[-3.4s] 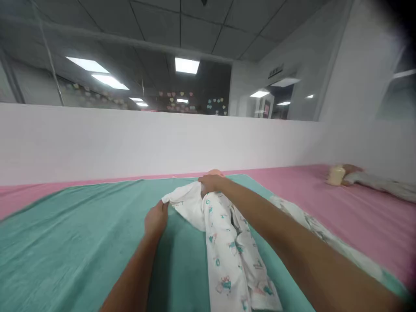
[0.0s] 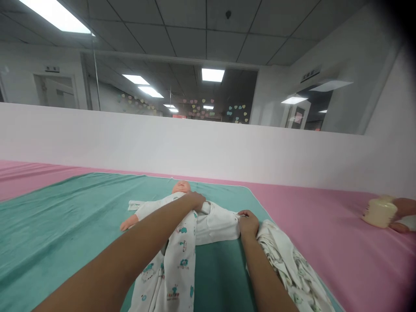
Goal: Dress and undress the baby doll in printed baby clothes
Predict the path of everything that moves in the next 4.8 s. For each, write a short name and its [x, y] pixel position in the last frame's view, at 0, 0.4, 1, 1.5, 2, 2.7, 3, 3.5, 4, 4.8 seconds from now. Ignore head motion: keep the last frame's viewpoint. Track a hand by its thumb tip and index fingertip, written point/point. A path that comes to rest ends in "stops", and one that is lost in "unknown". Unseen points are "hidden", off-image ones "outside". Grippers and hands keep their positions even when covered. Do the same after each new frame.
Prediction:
baby doll with white body: [172, 205] [170, 206] [163, 201] [159, 207] [154, 196] [141, 198] [134, 203] [117, 218] stops
white baby shirt: [217, 225] [216, 227] [205, 219] [208, 222] stops
printed baby pants: [173, 264] [173, 264] [173, 264] [173, 264] [165, 238] [166, 240] [164, 248] [160, 257] [163, 255] [159, 254]
left hand: [198, 213]/[204, 207] [207, 216]/[208, 214] [192, 193]/[188, 194] [191, 199]/[188, 204] [151, 209]/[153, 208] [158, 217]/[158, 200] [157, 221]/[157, 203] [154, 223]/[153, 217] [155, 222]/[155, 219] [138, 250]/[132, 240]
right hand: [244, 220]/[239, 215] [234, 216]/[231, 209] [227, 215]/[237, 205] [229, 218]/[231, 209] [191, 221]/[192, 209] [183, 208]/[188, 203] [183, 211]/[187, 215] [183, 214]/[189, 226] [184, 213]/[190, 227] [178, 240]/[180, 232]

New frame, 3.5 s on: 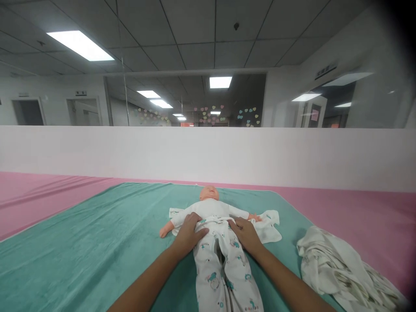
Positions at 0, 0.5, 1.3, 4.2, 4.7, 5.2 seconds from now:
left hand: [206, 230]/[203, 224] [208, 229]/[204, 226] [202, 257]/[192, 247] unknown
right hand: [230, 220]/[239, 233] [230, 219]/[238, 234] [238, 247]/[232, 239] unknown

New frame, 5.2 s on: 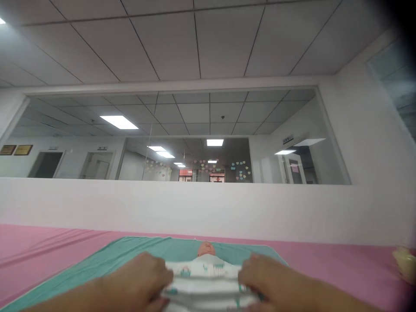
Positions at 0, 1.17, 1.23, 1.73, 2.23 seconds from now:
printed baby pants: [205, 284] [199, 237] [197, 237] [180, 228] [174, 275]
left hand: [163, 284]/[161, 284] [188, 190]/[187, 189] [189, 186]/[189, 186] [183, 160]/[179, 154] [189, 238]/[193, 242]
right hand: [244, 295]/[247, 284] [219, 190]/[224, 184] [217, 190]/[220, 184] [174, 166]/[174, 167] [181, 213]/[185, 216]

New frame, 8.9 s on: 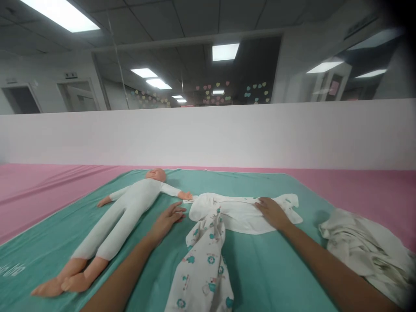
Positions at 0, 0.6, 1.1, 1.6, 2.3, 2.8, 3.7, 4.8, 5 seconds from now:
white baby shirt: [244, 215] [256, 214] [253, 214] [255, 215] [251, 242] [264, 262] [238, 250] [218, 254] [218, 257]
printed baby pants: [203, 264] [203, 264] [203, 268] [212, 270] [208, 285] [207, 274] [194, 293] [226, 255] [226, 243]
left hand: [184, 212]/[185, 204] [205, 208]/[198, 208] [204, 211]/[202, 211] [212, 210]/[209, 206] [212, 219]/[213, 226] [221, 213]/[224, 220] [204, 199]/[210, 196] unknown
right hand: [255, 203]/[254, 198] [280, 205]/[277, 207] [275, 207]/[274, 207] [272, 200]/[269, 204] [252, 283]/[243, 273] outside outside [239, 248]/[244, 257] [241, 233]/[241, 237]

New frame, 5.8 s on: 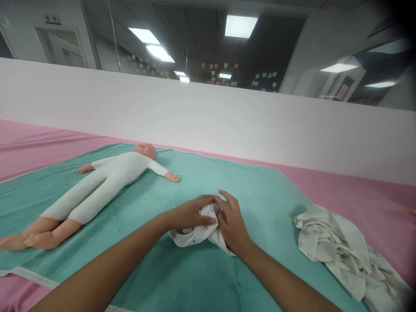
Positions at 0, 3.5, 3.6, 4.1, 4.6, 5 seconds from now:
printed baby pants: [205, 224] [215, 208] [210, 214] [205, 242] [202, 244] [198, 243]
left hand: [215, 222]/[222, 201] [198, 185]/[203, 184] [202, 189]/[210, 189] [209, 215]/[227, 205] [209, 222]/[219, 223] [208, 220]/[216, 212]
right hand: [221, 210]/[213, 196] [214, 229]/[220, 195] [211, 238]/[215, 198] [209, 242]/[212, 218] [210, 242]/[209, 224] [207, 239]/[203, 226]

